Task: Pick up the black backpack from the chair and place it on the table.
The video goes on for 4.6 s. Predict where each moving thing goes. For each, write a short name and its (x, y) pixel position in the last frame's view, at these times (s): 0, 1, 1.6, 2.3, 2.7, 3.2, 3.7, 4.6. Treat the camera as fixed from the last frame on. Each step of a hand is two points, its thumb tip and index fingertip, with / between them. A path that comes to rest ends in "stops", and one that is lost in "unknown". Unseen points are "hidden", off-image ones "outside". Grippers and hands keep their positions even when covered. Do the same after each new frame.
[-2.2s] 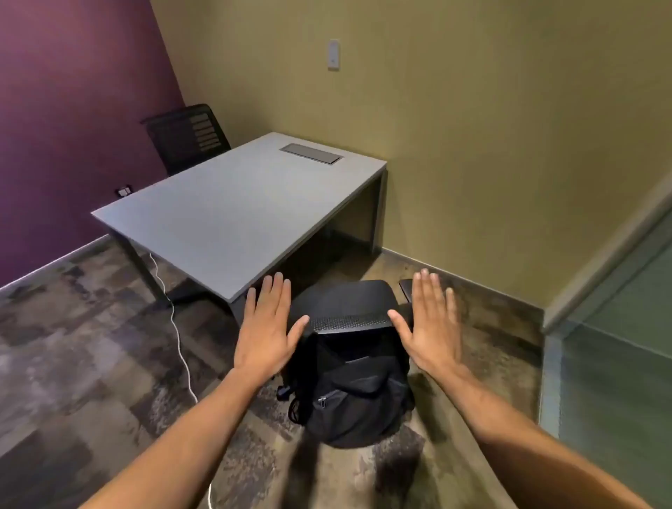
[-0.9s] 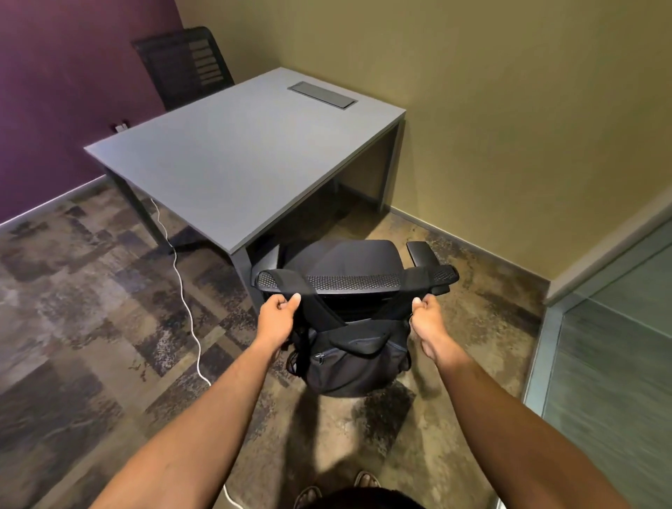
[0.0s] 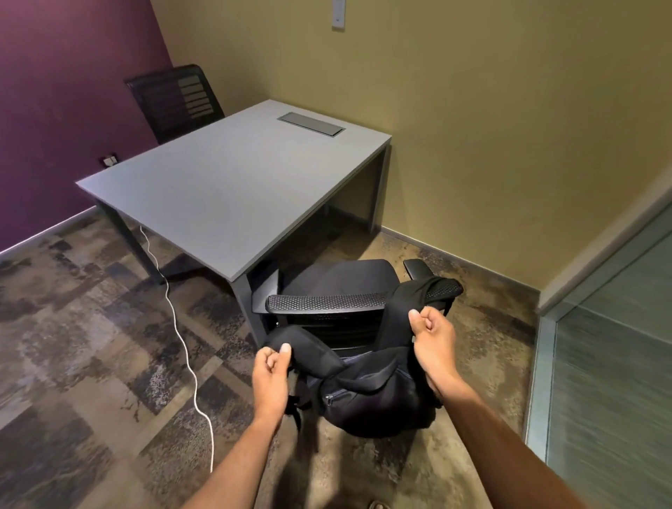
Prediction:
black backpack: (373, 390) (548, 406) (642, 319) (588, 223) (562, 190) (529, 145) (474, 110) (415, 70)
left hand: (286, 346)/(277, 363) (490, 358)/(480, 369) (612, 258)/(576, 274) (557, 187)/(546, 198) (528, 161)/(520, 170) (494, 128)/(492, 129) (442, 93)/(442, 96) (382, 53)/(382, 52)
right hand: (411, 313)/(422, 330) outside outside (644, 201)/(638, 200) (595, 162)/(592, 163) (545, 116)/(538, 123) (484, 80)/(479, 92) (413, 43)/(415, 51)

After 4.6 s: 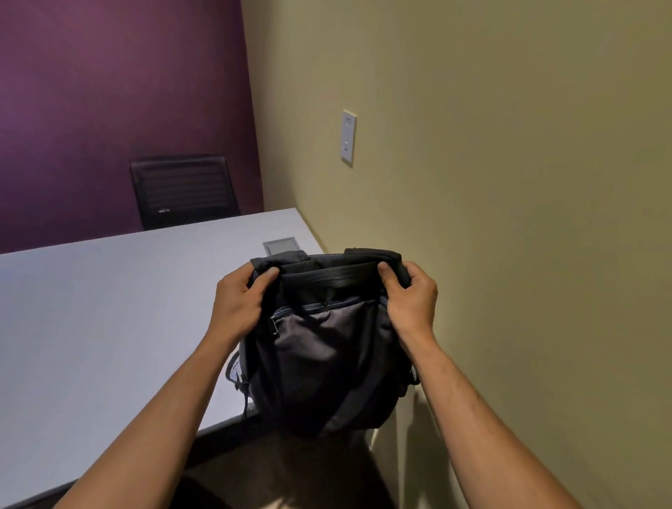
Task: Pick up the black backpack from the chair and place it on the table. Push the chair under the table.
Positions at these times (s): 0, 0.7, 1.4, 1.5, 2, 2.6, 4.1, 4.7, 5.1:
black backpack: (328, 346) (312, 263) (340, 259) (341, 260) (342, 258) (354, 248) hidden hidden hidden
left hand: (273, 268)/(280, 263) (294, 192)/(300, 192) (356, 182)/(359, 182) (357, 186)/(357, 185) (340, 219)/(333, 206) (250, 256)/(241, 245) outside unknown
right hand: (381, 262)/(386, 279) (371, 211)/(372, 229) (393, 217)/(390, 222) (391, 220)/(392, 226) (367, 232)/(381, 216) (277, 248)/(294, 227) outside unknown

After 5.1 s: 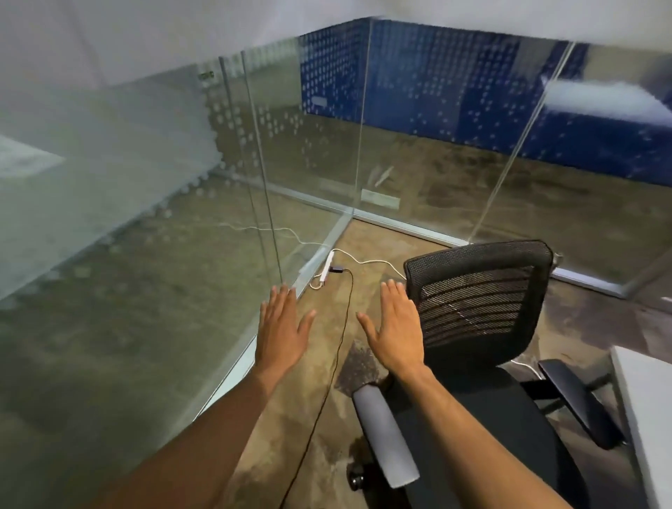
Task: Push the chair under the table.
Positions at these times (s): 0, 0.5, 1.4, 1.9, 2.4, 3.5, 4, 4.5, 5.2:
left hand: (310, 309)/(290, 285) (272, 276)/(255, 257) (304, 195)/(294, 183) (347, 166)/(339, 156) (378, 156)/(377, 148) (515, 182)/(528, 174) (540, 205)/(570, 218) (523, 240)/(547, 256) (524, 261)/(516, 260)
right hand: (359, 310)/(385, 282) (315, 270)/(337, 249) (340, 196)/(360, 187) (373, 172)/(392, 167) (405, 159)/(426, 158) (533, 182)/(564, 190) (543, 215)/(567, 234) (472, 247)/(469, 263) (454, 282)/(444, 298)

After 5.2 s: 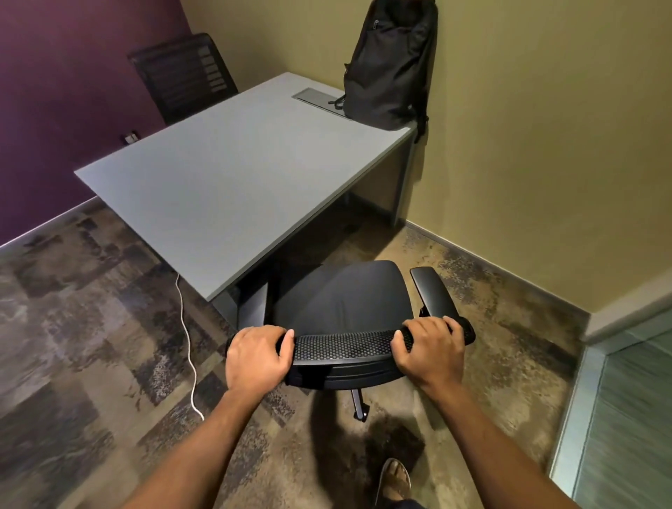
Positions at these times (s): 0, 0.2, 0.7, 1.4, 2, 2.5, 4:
black mesh-back office chair: (344, 331) (344, 331) (344, 331) (344, 331) (344, 331) (395, 192) (376, 176)
left hand: (287, 331)/(280, 352) (298, 316)/(293, 332) (329, 276)/(327, 296) (339, 227)/(339, 242) (357, 198)/(362, 208) (381, 185)/(389, 195) (355, 161)/(360, 174)
right hand: (398, 332)/(406, 330) (401, 309)/(408, 308) (419, 261)/(422, 264) (415, 205)/(417, 211) (417, 170)/(416, 178) (426, 154)/(423, 162) (397, 131)/(394, 140)

